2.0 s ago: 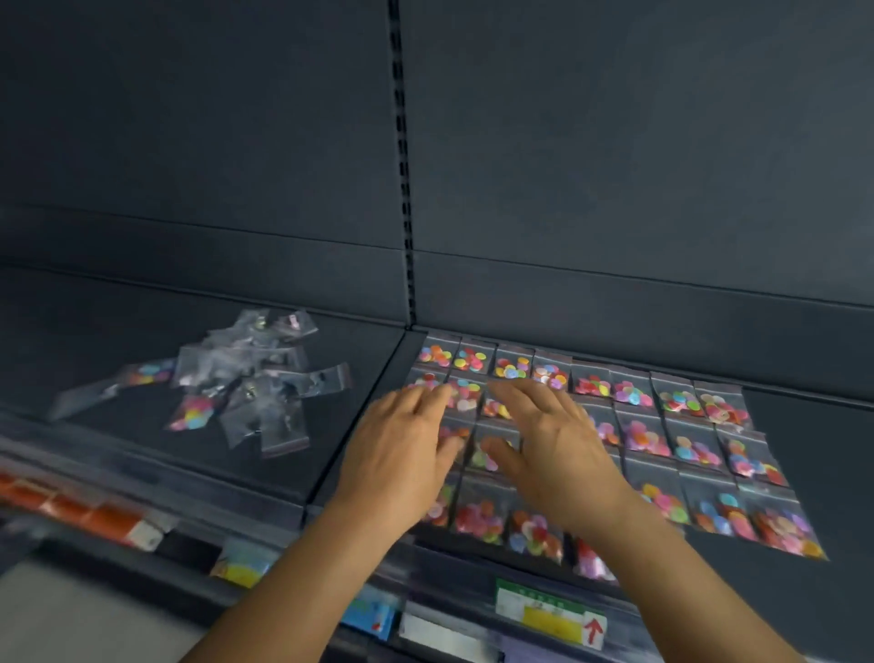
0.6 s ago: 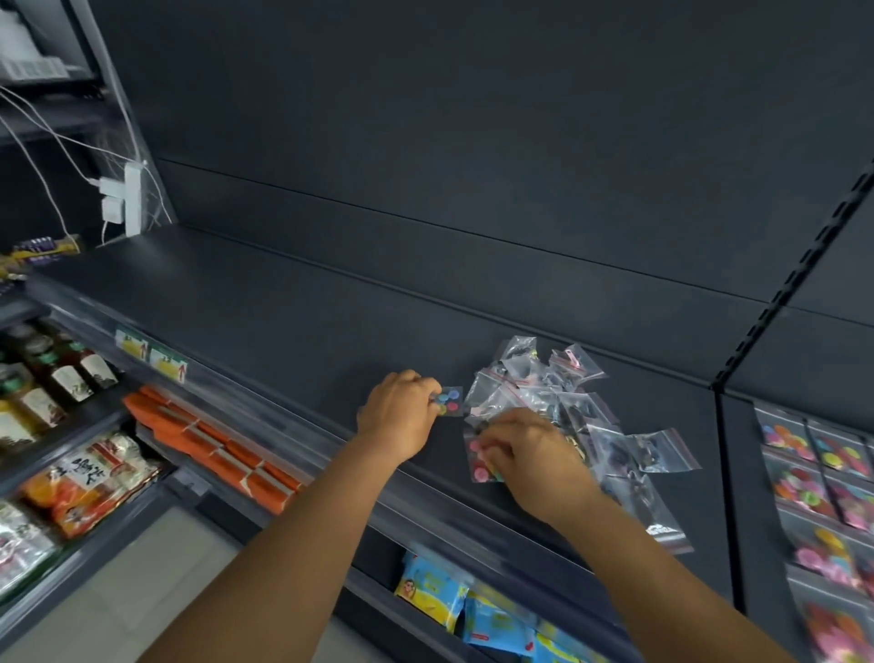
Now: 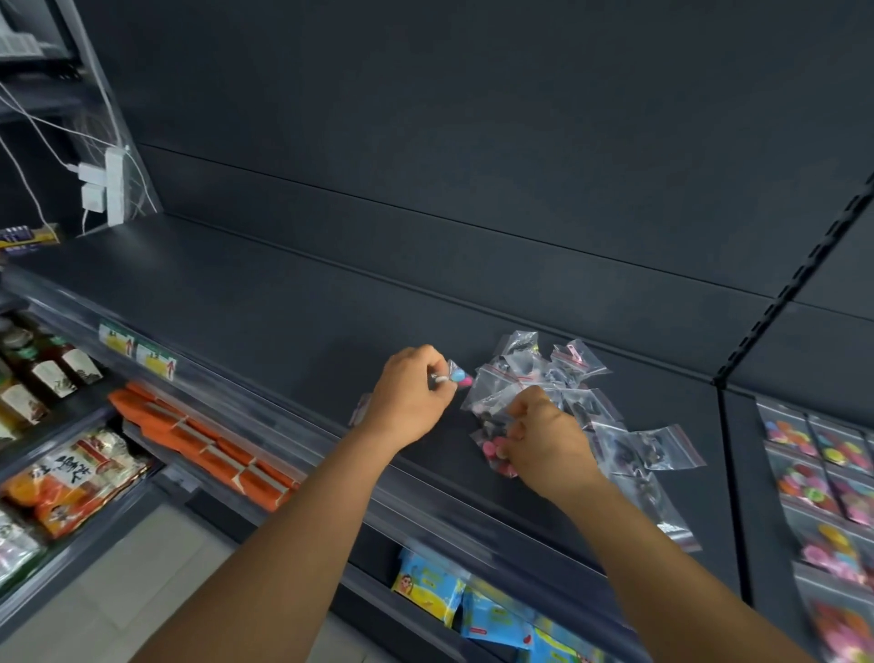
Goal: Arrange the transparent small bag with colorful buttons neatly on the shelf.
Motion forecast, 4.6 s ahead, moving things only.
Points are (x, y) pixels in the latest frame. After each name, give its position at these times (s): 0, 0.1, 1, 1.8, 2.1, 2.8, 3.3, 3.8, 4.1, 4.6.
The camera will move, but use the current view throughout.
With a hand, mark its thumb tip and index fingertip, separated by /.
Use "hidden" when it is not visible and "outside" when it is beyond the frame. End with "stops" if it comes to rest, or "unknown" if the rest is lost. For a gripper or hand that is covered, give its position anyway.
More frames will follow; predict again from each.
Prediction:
small bag of colorful buttons: (456, 376) (466, 375) (622, 418) outside outside outside outside outside outside outside
small bag of colorful buttons: (496, 452) (500, 456) (668, 448) outside outside outside outside outside outside outside
left hand: (447, 380)/(442, 378) (458, 379)/(453, 379) (630, 420)/(619, 407) outside outside outside outside outside outside outside
right hand: (516, 439)/(513, 413) (515, 447)/(517, 416) (645, 423)/(668, 402) outside outside outside outside outside outside outside

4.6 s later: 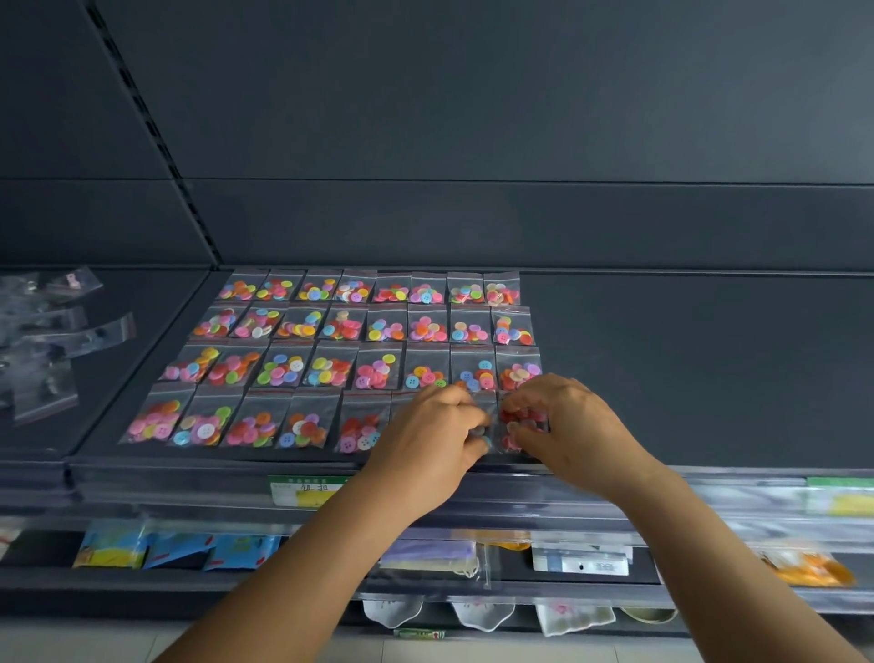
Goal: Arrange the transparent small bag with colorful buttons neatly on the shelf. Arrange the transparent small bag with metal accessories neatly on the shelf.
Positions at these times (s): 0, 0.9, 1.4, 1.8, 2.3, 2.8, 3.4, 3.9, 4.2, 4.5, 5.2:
small bag of metal accessories: (71, 343) (71, 343) (71, 343) (71, 344) (66, 324) (188, 285) (542, 342) (641, 295) (627, 283) (628, 278) (636, 281)
small bag of metal accessories: (112, 332) (112, 332) (112, 332) (110, 332) (70, 318) (176, 284) (577, 351) (688, 297) (686, 283) (676, 273) (671, 275)
left hand: (490, 430)/(492, 410) (154, 360)/(146, 309) (21, 376)/(25, 339) (53, 376)/(47, 335) (26, 325)/(21, 303) (172, 300)/(179, 291) (564, 358)/(564, 352) (655, 300)/(654, 305) (625, 276)/(629, 288) (613, 271)/(613, 280) (623, 288)/(618, 274)
right hand: (511, 424)/(499, 412) (168, 363)/(177, 308) (66, 356)/(90, 314) (113, 346)/(143, 322) (107, 306)/(96, 304) (208, 279)/(205, 291) (613, 314)/(607, 327) (692, 293)/(680, 307) (694, 281)/(688, 301) (679, 274)/(679, 281) (658, 292)/(644, 288)

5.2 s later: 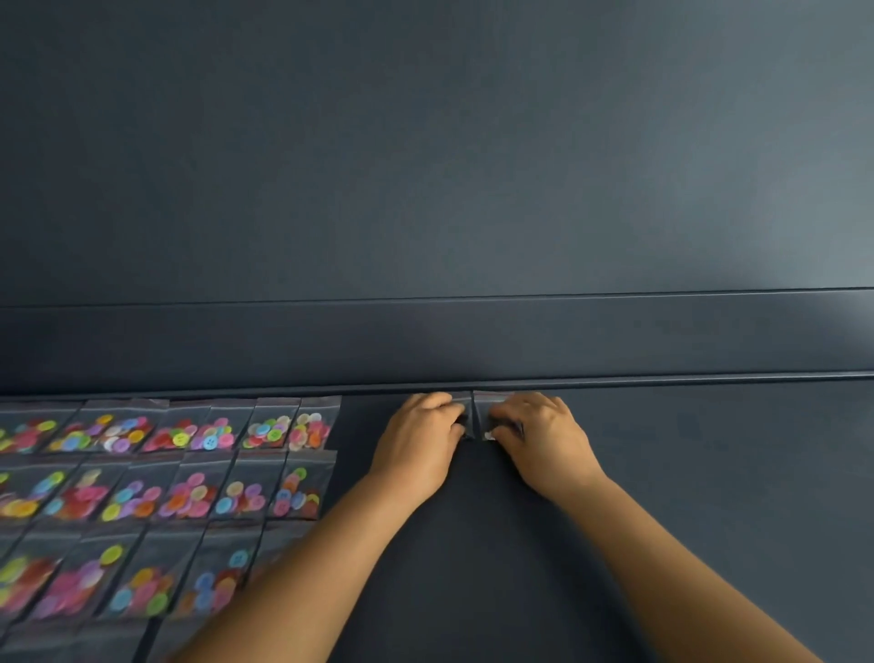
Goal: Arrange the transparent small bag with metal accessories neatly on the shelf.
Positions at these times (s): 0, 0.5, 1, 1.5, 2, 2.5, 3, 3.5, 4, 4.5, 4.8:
small bag of metal accessories: outside outside outside outside outside outside outside outside outside (360, 555) (486, 489)
small bag of metal accessories: outside outside outside outside outside outside outside outside outside (380, 605) (528, 515)
left hand: (458, 415)/(460, 392) (448, 425)/(446, 386) (150, 558)/(142, 479) outside outside outside outside outside outside (373, 561)/(373, 562) (487, 471)/(492, 491)
right hand: (498, 422)/(487, 412) (472, 427)/(471, 391) (168, 551)/(186, 459) outside outside outside outside outside outside (414, 552)/(407, 582) (545, 480)/(533, 502)

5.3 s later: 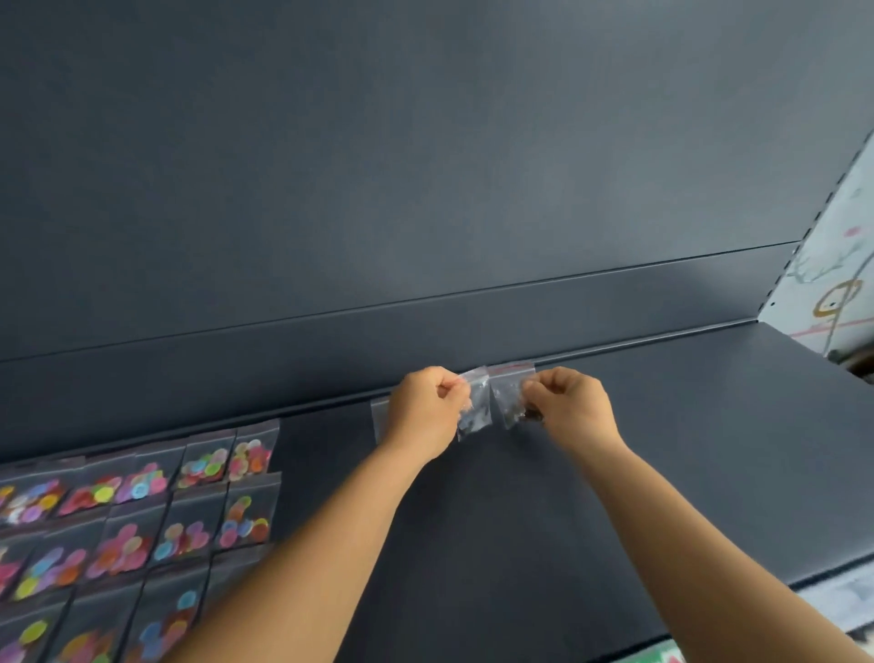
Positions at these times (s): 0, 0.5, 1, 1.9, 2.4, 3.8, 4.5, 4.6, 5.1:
left hand: (461, 385)/(469, 391) (485, 393)/(483, 375) (489, 401)/(481, 393) (470, 424)/(456, 386) (150, 658)/(103, 575) outside outside outside outside
right hand: (528, 387)/(523, 397) (525, 385)/(512, 367) (514, 392)/(505, 398) (486, 413)/(481, 383) (176, 644)/(184, 536) outside outside outside outside

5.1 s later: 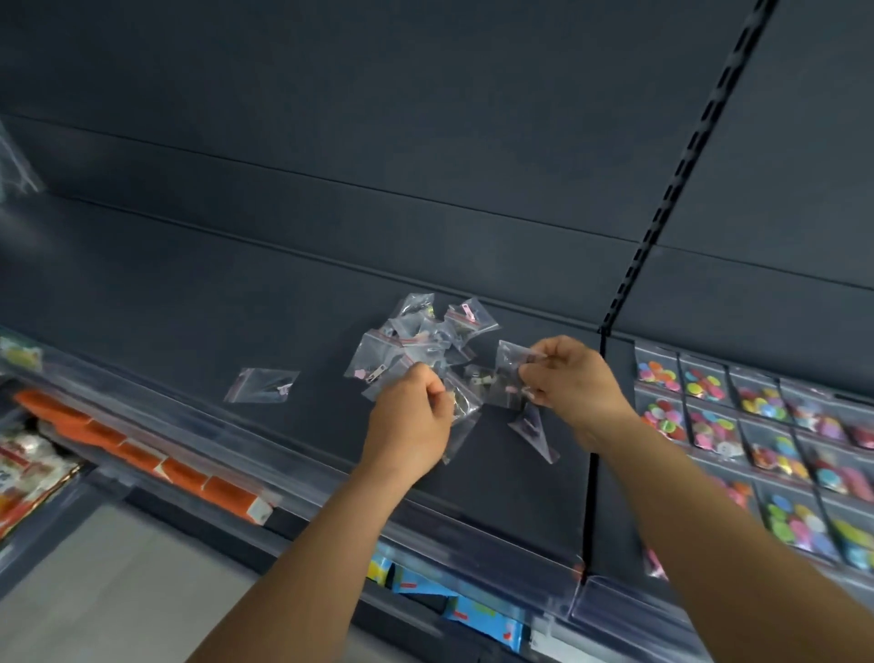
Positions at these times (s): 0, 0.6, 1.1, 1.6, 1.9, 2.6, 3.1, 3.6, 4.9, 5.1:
small bag of gold metal accessories: (459, 398) (610, 397) outside outside outside outside outside outside hidden hidden
small bag of metal accessories: (516, 370) (658, 411) outside outside outside outside outside outside hidden hidden
left hand: (444, 387)/(443, 397) (628, 395)/(635, 397) outside outside outside outside outside outside outside/(809, 560) (734, 637)/(679, 537)
right hand: (521, 371)/(524, 361) (668, 391)/(654, 405) outside outside outside outside outside outside outside/(841, 568) (753, 655)/(716, 548)

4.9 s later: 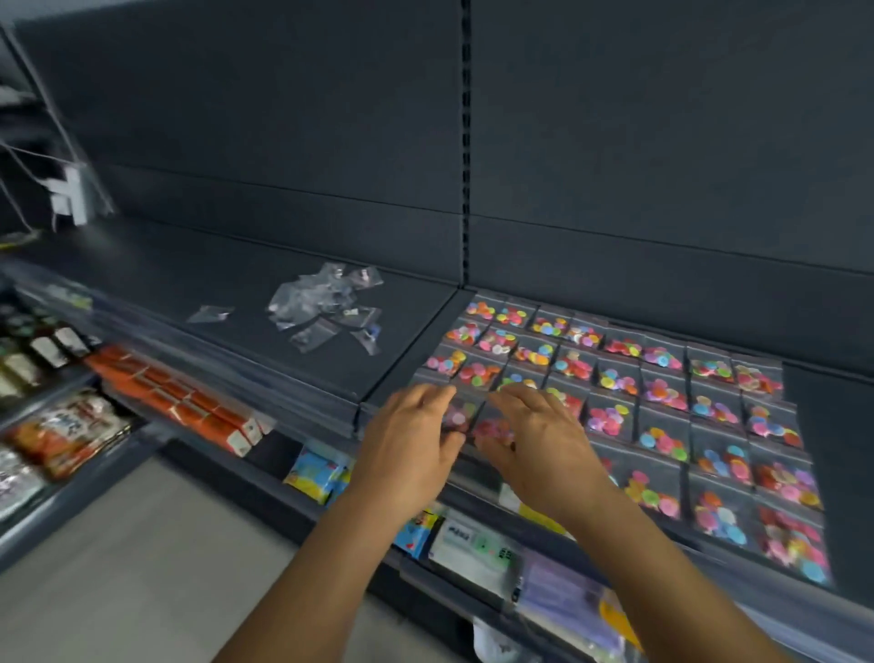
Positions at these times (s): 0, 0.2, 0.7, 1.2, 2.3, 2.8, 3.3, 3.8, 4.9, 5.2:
small bag of metal accessories: (314, 335) (314, 335) (314, 335) (322, 331) (495, 326) outside outside outside outside outside
small bag of metal accessories: (367, 338) (367, 338) (367, 338) (375, 342) (523, 347) outside outside outside outside outside
left hand: (463, 421)/(453, 371) (392, 405)/(382, 358) (330, 348)/(319, 321) (318, 341)/(312, 340) (516, 327)/(517, 327) outside outside outside outside outside
right hand: (475, 431)/(484, 383) (406, 419)/(415, 373) (358, 343)/(365, 318) (362, 340)/(369, 327) (510, 359)/(514, 375) outside outside outside outside outside

